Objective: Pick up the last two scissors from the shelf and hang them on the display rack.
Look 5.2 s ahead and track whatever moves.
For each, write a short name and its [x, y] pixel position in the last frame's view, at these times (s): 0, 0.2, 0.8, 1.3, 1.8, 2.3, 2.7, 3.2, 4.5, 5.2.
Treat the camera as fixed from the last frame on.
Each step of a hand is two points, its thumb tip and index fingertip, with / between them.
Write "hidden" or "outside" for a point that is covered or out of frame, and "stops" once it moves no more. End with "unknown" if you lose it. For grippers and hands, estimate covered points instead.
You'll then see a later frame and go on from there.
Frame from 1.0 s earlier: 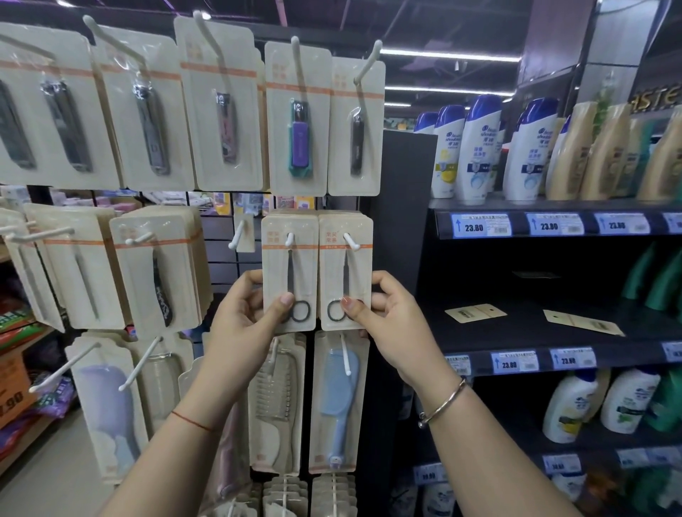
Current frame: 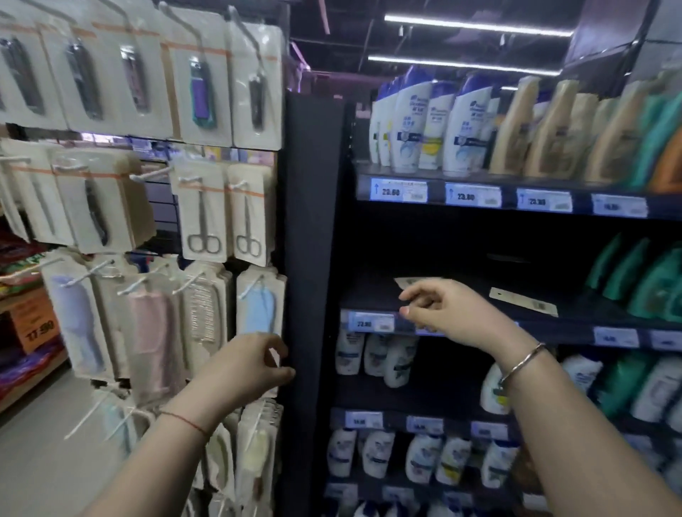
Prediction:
small scissors on beige card: [416, 282] [416, 282] [416, 282] [428, 282] [430, 284] [457, 273] [475, 271] [479, 277] [354, 287] [183, 219]
small scissors on beige card: [523, 302] [523, 302] [523, 302] [522, 298] [521, 295] [500, 273] [503, 267] [495, 270] [406, 291] [243, 226]
left hand: [295, 369]/[288, 356] [355, 370]/[344, 367] [436, 303]/[431, 297] [428, 290]/[422, 276] [429, 292]/[422, 278] [458, 270]/[453, 271] [470, 277]/[480, 267] [488, 292]/[488, 274] [355, 310]/[348, 293] [169, 240]/[171, 221]
right hand: [399, 310]/[398, 303] [467, 316]/[465, 309] [533, 305]/[532, 301] [527, 305]/[530, 295] [522, 308]/[527, 294] [501, 285]/[508, 279] [496, 276]/[503, 268] [485, 283]/[495, 267] [407, 314]/[404, 300] [239, 253]/[238, 233]

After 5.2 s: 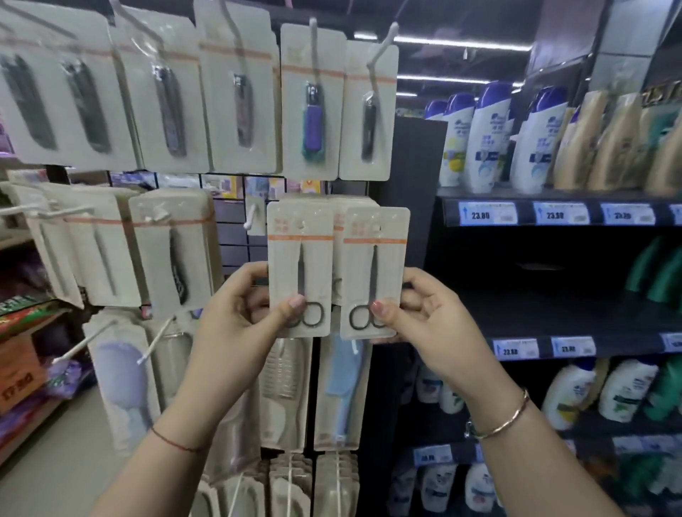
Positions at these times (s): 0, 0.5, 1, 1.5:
small scissors on beige card: [374, 273] [362, 273] [358, 266] [357, 260]
left hand: [301, 300]/[296, 276] [308, 295]/[297, 275] [300, 289]/[293, 270] [301, 283]/[292, 267]
right hand: [373, 306]/[372, 282] [365, 302]/[361, 283] [360, 292]/[356, 277] [359, 286]/[357, 273]

